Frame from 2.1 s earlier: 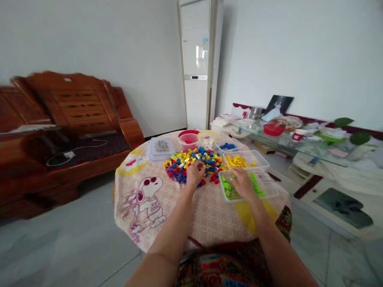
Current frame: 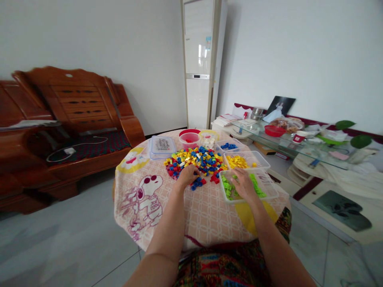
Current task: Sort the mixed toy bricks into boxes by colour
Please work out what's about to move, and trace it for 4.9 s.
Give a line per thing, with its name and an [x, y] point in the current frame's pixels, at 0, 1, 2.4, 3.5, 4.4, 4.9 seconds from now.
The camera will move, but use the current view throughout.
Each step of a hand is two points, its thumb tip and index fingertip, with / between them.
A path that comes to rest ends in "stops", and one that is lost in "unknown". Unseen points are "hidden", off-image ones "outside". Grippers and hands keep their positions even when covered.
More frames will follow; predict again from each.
left hand: [196, 177]/[200, 176] [210, 165]/[213, 163] [199, 168]/[201, 168] [204, 172]/[206, 172] [222, 166]/[225, 164] [210, 171]/[215, 170]

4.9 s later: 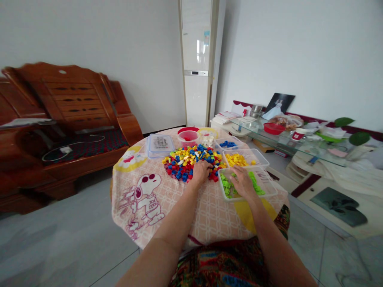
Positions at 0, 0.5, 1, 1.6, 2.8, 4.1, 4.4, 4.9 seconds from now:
yellow toy brick: hidden hidden hidden hidden hidden [211, 167] [222, 164] hidden
left hand: [209, 169]/[214, 168] [199, 164]/[203, 162] [205, 169]/[208, 168] [204, 169]/[207, 169] [222, 162]/[227, 156] [209, 169]/[210, 168] [217, 165]/[220, 163] [207, 164]/[211, 160]

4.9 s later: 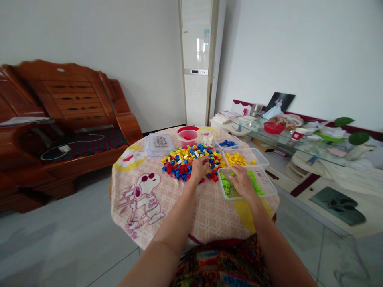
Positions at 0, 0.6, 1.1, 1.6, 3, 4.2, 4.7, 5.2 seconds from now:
yellow toy brick: hidden [209, 168] [227, 158] hidden hidden hidden hidden hidden
left hand: [206, 164]/[211, 159] [207, 170]/[210, 170] [226, 160]/[230, 154] [219, 168]/[222, 170] [200, 169]/[206, 171] [206, 169]/[207, 169] [214, 163]/[214, 162] [214, 164]/[218, 159]

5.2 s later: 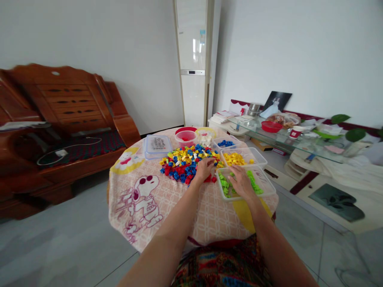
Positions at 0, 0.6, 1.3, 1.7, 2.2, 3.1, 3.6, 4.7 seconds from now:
yellow toy brick: hidden hidden [211, 165] [225, 160] hidden hidden hidden hidden
left hand: [212, 164]/[217, 159] [217, 170]/[219, 172] [211, 167]/[214, 166] [223, 163]/[226, 160] [211, 165]/[214, 161] [216, 166]/[218, 164] [215, 163]/[220, 160] [219, 169]/[222, 169]

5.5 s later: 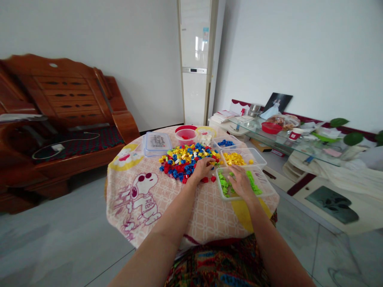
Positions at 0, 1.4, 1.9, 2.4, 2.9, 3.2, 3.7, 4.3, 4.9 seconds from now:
yellow toy brick: hidden hidden hidden hidden hidden hidden hidden [216, 164] [228, 157]
left hand: [212, 166]/[216, 161] [210, 173]/[215, 172] [212, 168]/[215, 167] [220, 163]/[222, 161] [222, 164]/[221, 164] [222, 159]/[220, 160] [218, 158]/[223, 154] [216, 167]/[218, 168] [226, 159]/[229, 156]

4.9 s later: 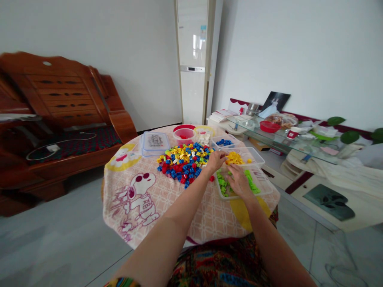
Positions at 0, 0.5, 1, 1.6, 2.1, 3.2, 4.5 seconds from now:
yellow toy brick: hidden hidden hidden [200, 160] [225, 159] hidden hidden
left hand: [224, 158]/[227, 156] [208, 167]/[212, 165] [194, 162]/[199, 160] [200, 162]/[202, 162] [221, 161]/[225, 157] [207, 159]/[211, 159] [167, 157]/[171, 153]
right hand: [228, 176]/[224, 166] [227, 176]/[224, 167] [228, 175]/[224, 167] [228, 176]/[224, 168] [228, 176]/[224, 166] [227, 173]/[222, 165] [212, 160]/[211, 164]

